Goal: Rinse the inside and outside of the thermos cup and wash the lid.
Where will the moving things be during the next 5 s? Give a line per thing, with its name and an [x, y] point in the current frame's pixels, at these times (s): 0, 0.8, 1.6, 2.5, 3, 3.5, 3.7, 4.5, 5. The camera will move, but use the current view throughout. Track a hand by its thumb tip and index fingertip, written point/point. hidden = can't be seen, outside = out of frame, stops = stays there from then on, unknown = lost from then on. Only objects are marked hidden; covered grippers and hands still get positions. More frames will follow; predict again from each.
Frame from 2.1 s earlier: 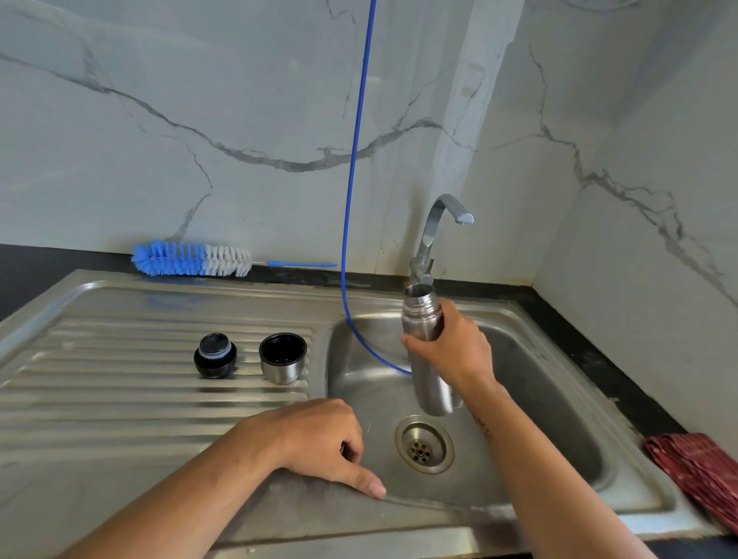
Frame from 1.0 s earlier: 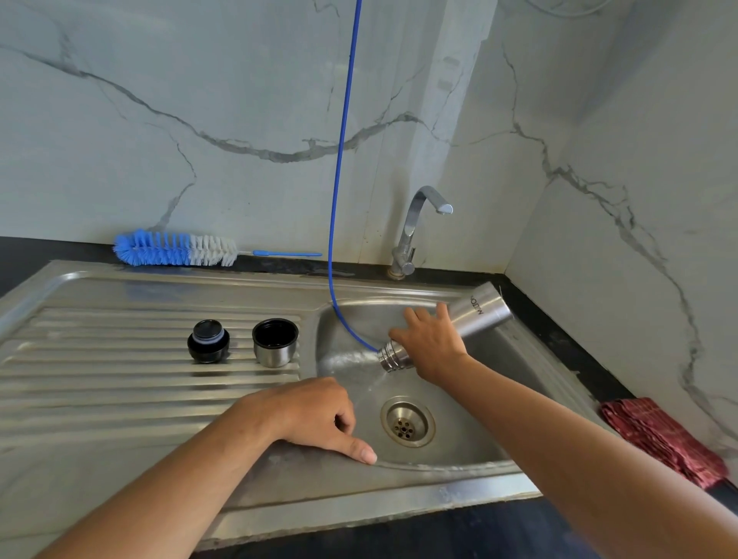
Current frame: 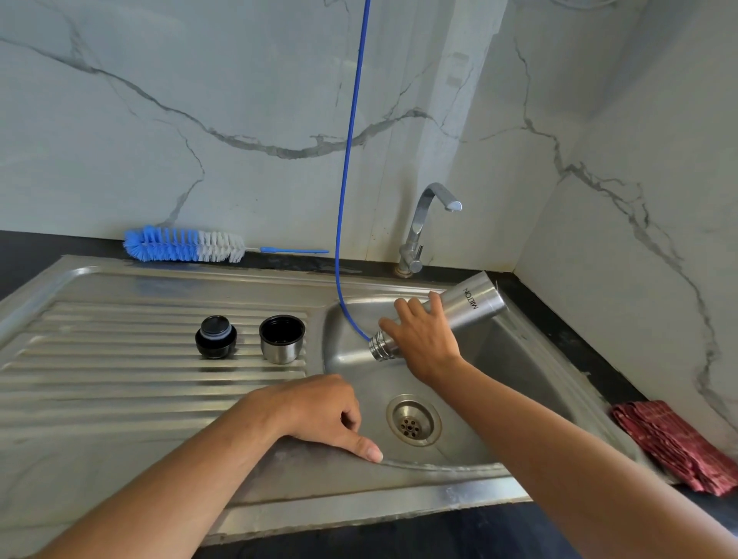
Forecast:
steel thermos bottle: [438, 317] [437, 329] [453, 321] [421, 301] [387, 285] [414, 298] [427, 301] [404, 300] [389, 302]
left hand: [382, 458]/[337, 445] [418, 249]/[417, 252] [398, 256]/[396, 264] [426, 269]/[406, 285] [380, 235]/[362, 255] [376, 274]/[373, 287] [385, 289]/[385, 300] [371, 277]/[368, 291] [363, 275]/[357, 287]
right hand: [405, 348]/[388, 317] [429, 303]/[449, 292] [444, 295]/[467, 286] [408, 321]/[429, 291] [419, 309]/[406, 316] [464, 297]/[460, 306] [484, 287]/[479, 298] [461, 290]/[456, 304] [436, 295]/[430, 302]

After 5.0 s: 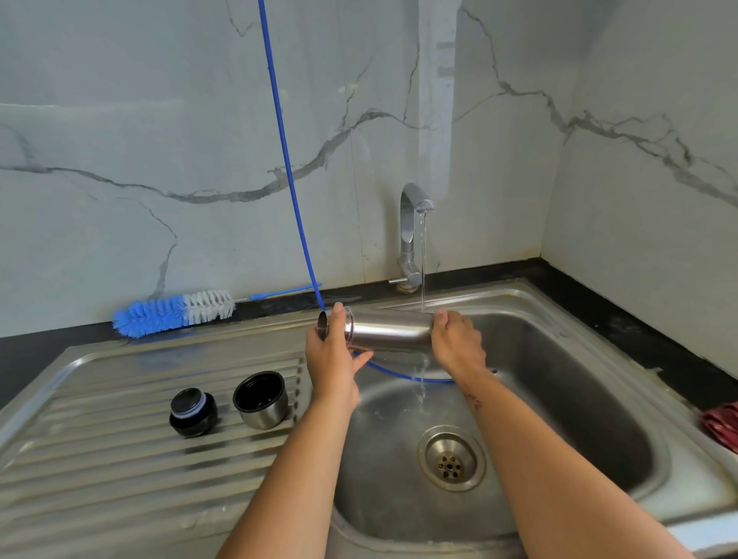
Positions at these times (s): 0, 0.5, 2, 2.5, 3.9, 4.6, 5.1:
steel thermos bottle: [385, 330] [390, 337] [396, 328] [396, 328] [405, 328] [394, 328] [396, 330]
left hand: [343, 308]/[343, 322] [357, 313]/[355, 317] [358, 308]/[360, 313] [357, 307]/[359, 310] [355, 306]/[362, 314] [348, 306]/[354, 310] [350, 306]/[355, 308]
right hand: [440, 310]/[438, 317] [429, 309]/[426, 341] [430, 304]/[422, 320] [437, 305]/[432, 324] [390, 298]/[384, 314] [426, 297]/[422, 324] [436, 302]/[430, 333]

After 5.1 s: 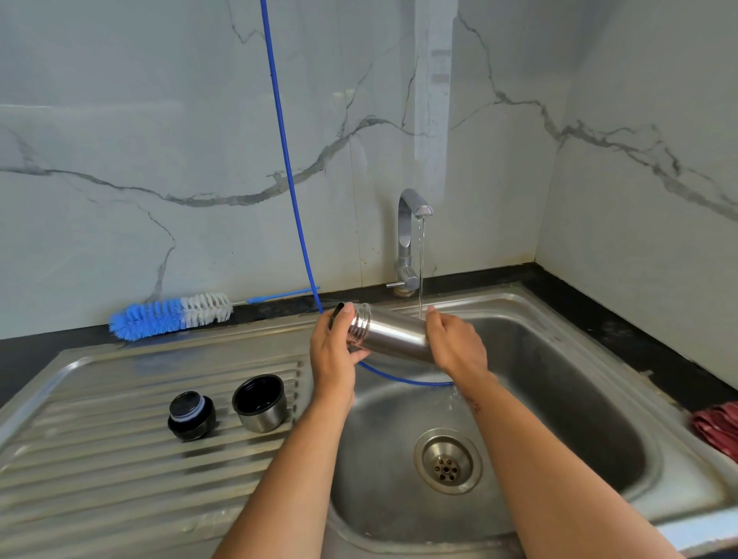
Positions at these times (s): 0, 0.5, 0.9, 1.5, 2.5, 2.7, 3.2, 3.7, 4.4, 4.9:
steel thermos bottle: [394, 333] [393, 321] [392, 325] [401, 328] [396, 320] [397, 324] [391, 327] [388, 325] [378, 323] [378, 324]
left hand: [349, 310]/[354, 311] [334, 305]/[346, 316] [346, 312]/[358, 321] [349, 311]/[357, 319] [336, 308]/[350, 315] [348, 305]/[358, 316] [351, 303]/[352, 303] [337, 305]/[343, 311] [334, 359]/[352, 356] [336, 360]/[356, 354]
right hand: [434, 306]/[428, 336] [455, 293]/[452, 299] [390, 300]/[386, 317] [394, 298]/[394, 322] [456, 295]/[450, 297] [445, 300]/[438, 312] [433, 305]/[430, 336] [430, 300]/[426, 323] [386, 270]/[416, 271] [388, 272]/[414, 266]

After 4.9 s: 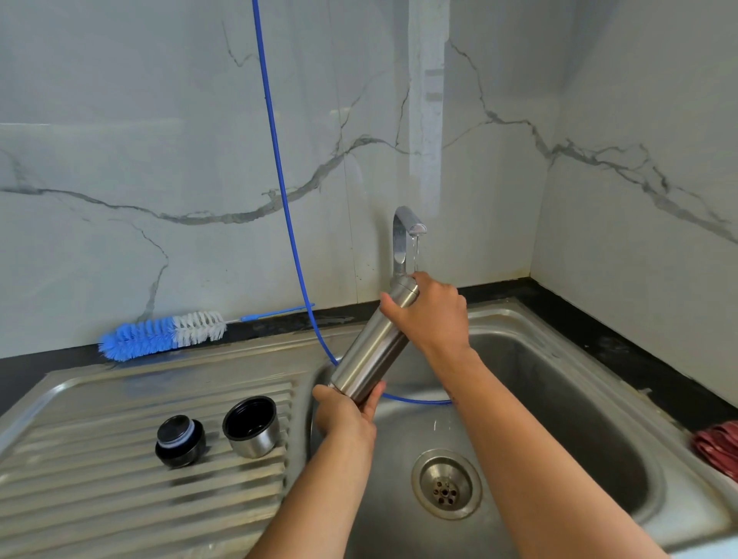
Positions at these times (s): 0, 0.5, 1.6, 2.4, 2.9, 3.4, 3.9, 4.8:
steel thermos bottle: [374, 342] [438, 332] [443, 312] [397, 338] [384, 380] [389, 357] [392, 382] outside
left hand: [331, 379]/[351, 373] [387, 352]/[402, 357] [374, 342]/[396, 353] [410, 389]/[377, 347] [406, 414]/[378, 381] [403, 411]/[377, 380] [414, 432]/[378, 400] outside
right hand: [383, 290]/[409, 283] [471, 281]/[495, 295] [467, 276]/[493, 283] [374, 328]/[421, 274] [357, 355]/[404, 295] [360, 350]/[404, 295] [364, 367]/[402, 308] outside

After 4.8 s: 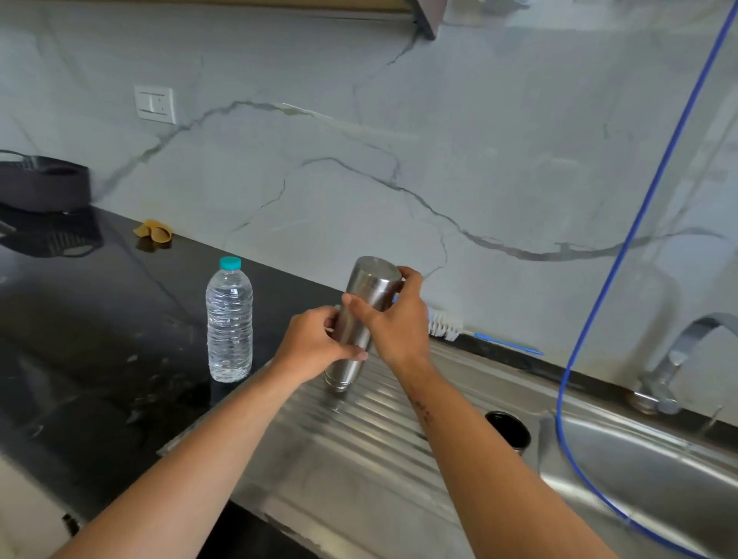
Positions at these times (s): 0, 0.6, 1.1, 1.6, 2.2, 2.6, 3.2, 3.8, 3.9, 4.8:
steel thermos bottle: [360, 322] [342, 319] stops
steel cup lid with black lining: [509, 432] [509, 432] [509, 432] [509, 432] [545, 422] [547, 431] [522, 425] [524, 425] [527, 425] [540, 429]
blue and white bottle brush: [444, 326] [444, 326] [444, 326] [444, 326] [444, 326] [444, 326] [444, 326] [472, 332] [483, 336] outside
left hand: [367, 361]/[349, 333] [353, 355]/[333, 324] [351, 350]/[326, 316] [367, 370]/[336, 341] [507, 383]/[506, 406] [538, 397]/[557, 429] [515, 393]/[532, 420] [513, 393]/[530, 418] [515, 392]/[531, 419] [530, 398]/[550, 426]
right hand: [344, 298]/[388, 271] [330, 310]/[374, 275] [330, 308]/[383, 272] [469, 393]/[501, 364] [533, 424]/[567, 384] [602, 409]/[606, 399] [532, 360]/[529, 348] [568, 377]/[566, 379] [576, 377]/[577, 386] [692, 424]/[673, 434]

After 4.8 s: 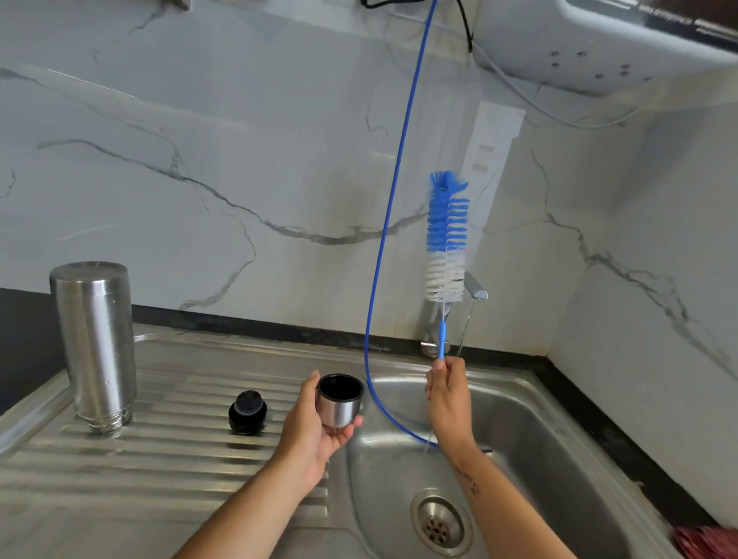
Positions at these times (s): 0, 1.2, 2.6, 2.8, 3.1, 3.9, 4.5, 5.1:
steel cup lid with black lining: [339, 400] [463, 392] [459, 386] [463, 383] [459, 384] [451, 368] [456, 399] [358, 358]
blue and white bottle brush: [446, 251] [565, 283] [551, 303] [552, 302] [551, 302] [551, 303] [550, 303] [415, 311]
left hand: [323, 375]/[347, 394] [444, 361]/[458, 390] [468, 387]/[447, 377] [471, 383]/[451, 376] [471, 385]/[446, 375] [407, 377]/[448, 365] [466, 414]/[446, 391] [356, 340]/[344, 342]
right hand: [441, 360]/[433, 371] [522, 376]/[511, 367] [516, 381]/[505, 381] [517, 381]/[506, 381] [515, 380]/[505, 379] [519, 381]/[511, 379] [528, 373]/[514, 371] [458, 382]/[449, 394]

